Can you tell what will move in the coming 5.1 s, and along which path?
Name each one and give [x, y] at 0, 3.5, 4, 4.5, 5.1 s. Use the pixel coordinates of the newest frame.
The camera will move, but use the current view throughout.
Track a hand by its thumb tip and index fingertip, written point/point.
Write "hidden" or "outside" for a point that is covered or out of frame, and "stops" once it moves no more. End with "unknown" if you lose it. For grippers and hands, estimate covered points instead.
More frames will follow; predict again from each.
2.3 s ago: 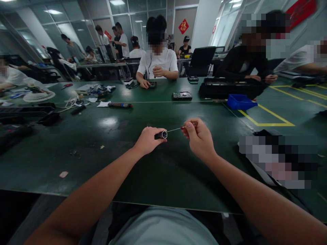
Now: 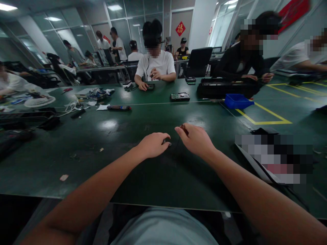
small red-handled screwdriver: [182, 129] [180, 136] [180, 136] [180, 136] [183, 130]
black cylindrical housing with silver rim: hidden hidden [20, 148] [54, 132] [148, 130]

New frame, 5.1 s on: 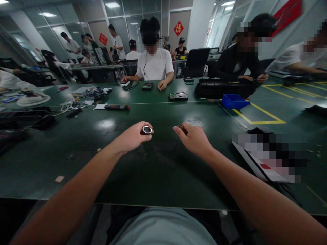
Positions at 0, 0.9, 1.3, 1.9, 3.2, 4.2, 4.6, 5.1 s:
small red-handled screwdriver: [181, 129] [175, 130] [175, 132] [174, 133] [176, 129] [177, 130] stops
black cylindrical housing with silver rim: [146, 130] [158, 135] stops
small round dark insert: [147, 129] [162, 135] stops
left hand: [152, 137]/[153, 130] [162, 140]/[165, 130] [162, 141]/[165, 132] [162, 141]/[164, 132] [163, 140]/[165, 131] [162, 139]/[164, 131] [161, 139]/[163, 130] [162, 141]/[165, 132]
right hand: [174, 127]/[181, 136] [179, 124]/[177, 127] [175, 127]/[179, 134] [177, 126]/[175, 133] [182, 121]/[180, 125] [178, 122]/[179, 135] [179, 121]/[184, 143] [176, 125]/[180, 138]

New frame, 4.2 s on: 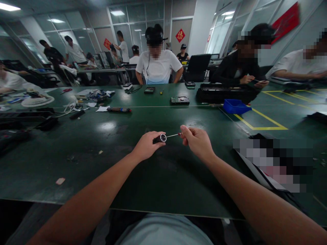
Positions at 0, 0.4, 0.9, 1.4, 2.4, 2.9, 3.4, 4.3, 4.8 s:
right hand: [180, 126]/[181, 139] [181, 125]/[186, 147] [178, 129]/[182, 142] [180, 129]/[176, 135] [184, 124]/[181, 130] [184, 126]/[182, 129] [181, 129]/[180, 131] [182, 131]/[175, 128] [180, 132]/[175, 126]

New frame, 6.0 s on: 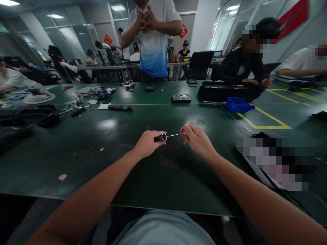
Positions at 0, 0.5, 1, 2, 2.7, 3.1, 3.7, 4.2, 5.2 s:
right hand: [183, 126]/[180, 133] [183, 125]/[180, 129] [187, 122]/[185, 126] [183, 125]/[181, 128] [182, 128]/[180, 130] [184, 128]/[179, 129] [185, 123]/[183, 128] stops

